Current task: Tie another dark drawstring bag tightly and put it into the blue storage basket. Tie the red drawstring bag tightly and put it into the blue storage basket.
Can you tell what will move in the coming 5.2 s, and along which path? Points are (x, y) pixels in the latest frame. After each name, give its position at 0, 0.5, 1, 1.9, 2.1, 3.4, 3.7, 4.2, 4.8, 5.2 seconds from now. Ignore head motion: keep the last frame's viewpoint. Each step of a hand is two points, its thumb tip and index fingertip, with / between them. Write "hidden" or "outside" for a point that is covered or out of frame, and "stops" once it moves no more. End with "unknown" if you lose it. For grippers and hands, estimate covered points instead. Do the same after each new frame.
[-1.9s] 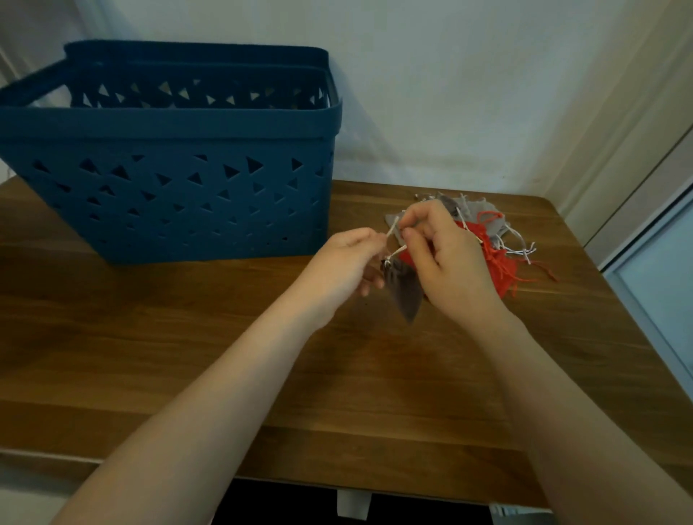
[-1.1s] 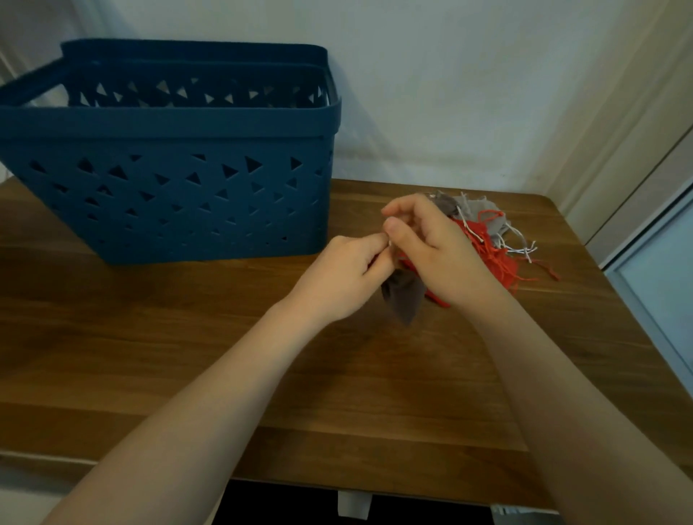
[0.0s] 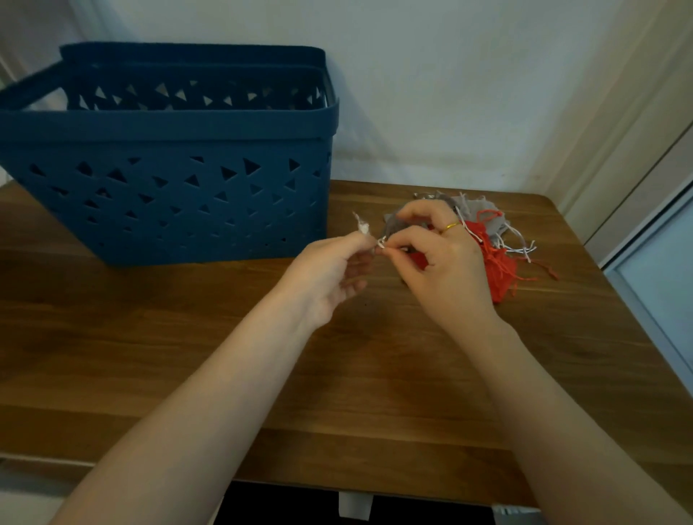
dark gray drawstring bag: (394, 236) (391, 245) (394, 247) (395, 269) (393, 267) (398, 204) (329, 63) hidden hidden hidden
left hand: (376, 244)/(380, 246) (383, 250)/(390, 251) (385, 240)/(394, 240) (386, 222)/(401, 218) (385, 221)/(399, 218) (399, 209)/(401, 196) (321, 61)/(306, 43) (287, 70)/(280, 89) (426, 187)/(427, 199) (439, 230)/(445, 223)
right hand: (389, 244)/(390, 244) (389, 260)/(389, 262) (387, 246)/(385, 253) (398, 224)/(391, 218) (397, 227)/(388, 220) (411, 181)/(399, 181) (345, 53)/(334, 32) (332, 70)/(310, 68) (454, 196)/(445, 195) (450, 234)/(456, 224)

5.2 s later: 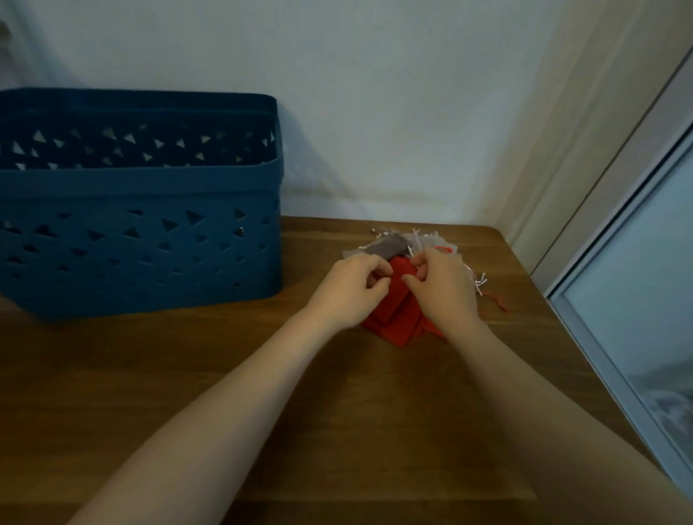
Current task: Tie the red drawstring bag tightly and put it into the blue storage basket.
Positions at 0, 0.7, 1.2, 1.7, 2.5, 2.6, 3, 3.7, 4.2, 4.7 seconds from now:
red drawstring bag: (394, 292) (394, 304) (360, 318) (374, 303) (366, 331) (356, 329) (347, 322) (362, 309) (350, 352) (358, 327)
left hand: (390, 272)/(397, 264) (382, 270)/(381, 262) (352, 268)/(348, 301) (322, 256)/(323, 270) (316, 255)/(328, 269) (319, 248)/(340, 258) (341, 250)/(348, 231) (337, 266)/(347, 285) (365, 287)/(361, 311) (343, 283)/(343, 318)
right hand: (403, 273)/(409, 262) (398, 267)/(392, 260) (390, 292)/(410, 307) (436, 249)/(443, 291) (405, 258)/(387, 274) (386, 262)/(366, 274) (351, 273)/(345, 280) (385, 267)/(374, 254) (355, 257)/(341, 248) (351, 285)/(343, 289)

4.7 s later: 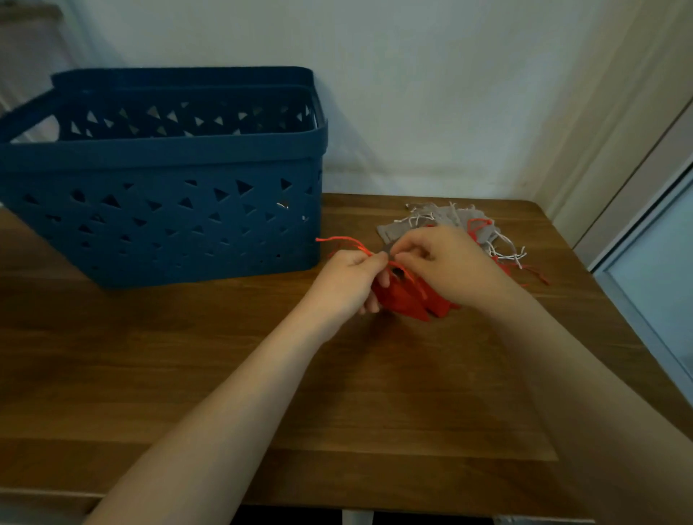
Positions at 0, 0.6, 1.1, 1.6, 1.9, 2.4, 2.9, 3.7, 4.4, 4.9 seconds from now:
red drawstring bag: (401, 294) (410, 288) (398, 286) (398, 289) (389, 278) (382, 267) (390, 306) (394, 293) (391, 295) (400, 277)
left hand: (385, 251)/(387, 284) (394, 253)/(407, 268) (391, 259)/(398, 267) (383, 254)/(387, 251) (371, 243)/(366, 249) (377, 240)/(369, 241) (384, 242)/(390, 257) (358, 250)/(361, 277) (391, 246)/(392, 243) (382, 246)/(396, 264)
right hand: (393, 254)/(385, 257) (389, 267)/(391, 279) (395, 270)/(385, 265) (387, 262)/(388, 264) (375, 257)/(377, 260) (379, 257)/(373, 251) (404, 254)/(407, 250) (420, 232)/(426, 239) (396, 241)/(391, 257) (419, 228)/(396, 239)

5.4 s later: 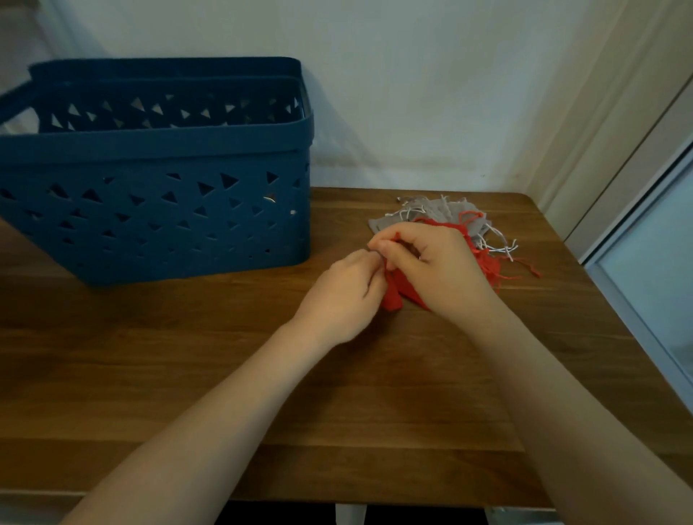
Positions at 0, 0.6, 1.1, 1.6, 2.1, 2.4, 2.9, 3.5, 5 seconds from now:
red drawstring bag: (391, 292) (394, 281) (379, 259) (377, 265) (376, 282) (378, 288) (378, 283) (374, 286) (383, 225)
left hand: (387, 262)/(393, 275) (378, 253)/(384, 276) (372, 248)/(387, 257) (368, 257)/(376, 257) (370, 252)/(377, 249) (366, 247)/(378, 242) (370, 237)/(374, 233) (375, 235)/(378, 219) (373, 235)/(382, 238)
right hand: (379, 242)/(364, 242) (385, 259)/(365, 248) (381, 257)/(379, 259) (379, 263)/(377, 268) (379, 253)/(371, 261) (390, 242)/(383, 262) (383, 240)/(377, 240) (381, 244)/(377, 250) (399, 233)/(384, 221)

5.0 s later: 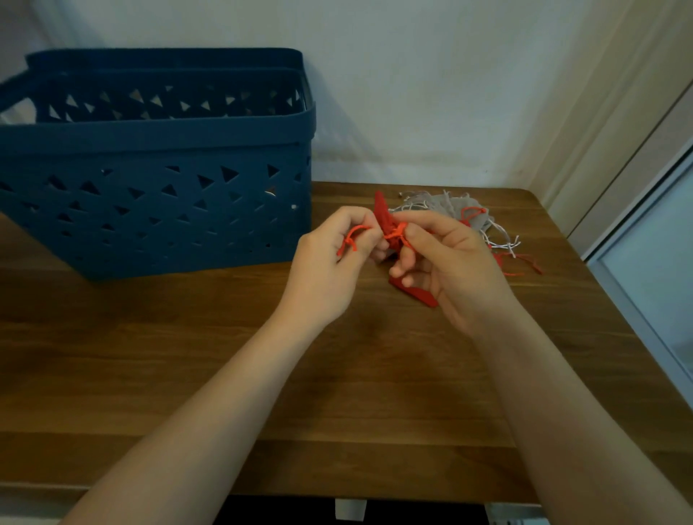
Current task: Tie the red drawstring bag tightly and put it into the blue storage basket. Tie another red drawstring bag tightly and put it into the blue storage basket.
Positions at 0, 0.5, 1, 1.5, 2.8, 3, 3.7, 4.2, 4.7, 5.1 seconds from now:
red drawstring bag: (418, 293) (418, 293) (418, 293) (418, 293) (418, 293) (418, 293) (418, 293) (433, 249) (375, 296) (374, 262)
left hand: (375, 230)/(384, 233) (379, 235)/(389, 238) (378, 234)/(388, 236) (383, 238)/(393, 245) (290, 64)/(283, 77) (369, 112)/(369, 126) (409, 247)/(416, 245) (410, 222)/(406, 173) (362, 242)/(354, 273) (331, 230)/(321, 259)
right hand: (402, 228)/(387, 216) (394, 235)/(382, 223) (394, 234)/(393, 236) (402, 230)/(399, 239) (362, 110)/(351, 100) (393, 133)/(385, 122) (436, 249)/(441, 230) (433, 220)/(424, 210) (389, 270)/(409, 265) (434, 221)/(444, 258)

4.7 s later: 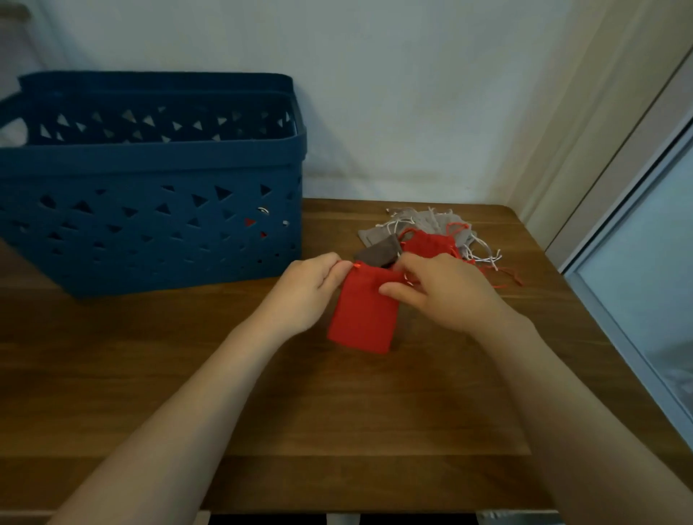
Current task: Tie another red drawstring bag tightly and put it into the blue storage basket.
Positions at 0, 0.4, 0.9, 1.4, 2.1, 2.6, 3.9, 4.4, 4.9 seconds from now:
red drawstring bag: (366, 310) (366, 277) (357, 277) (359, 304) (359, 316) (342, 305) (380, 305) (383, 312) (384, 314)
left hand: (353, 258)/(345, 288) (323, 246)/(313, 275) (289, 241)/(291, 259) (347, 220)/(375, 238) (378, 261)/(384, 274) (348, 255)/(355, 270) (356, 252)/(369, 266) (359, 268)/(366, 271) (364, 257)/(368, 255)
right hand: (379, 285)/(397, 279) (420, 237)/(430, 273) (445, 232)/(447, 255) (371, 242)/(369, 269) (379, 242)/(362, 249) (389, 238)/(372, 223) (365, 284)/(349, 270) (359, 280)/(353, 271) (366, 272)/(367, 266)

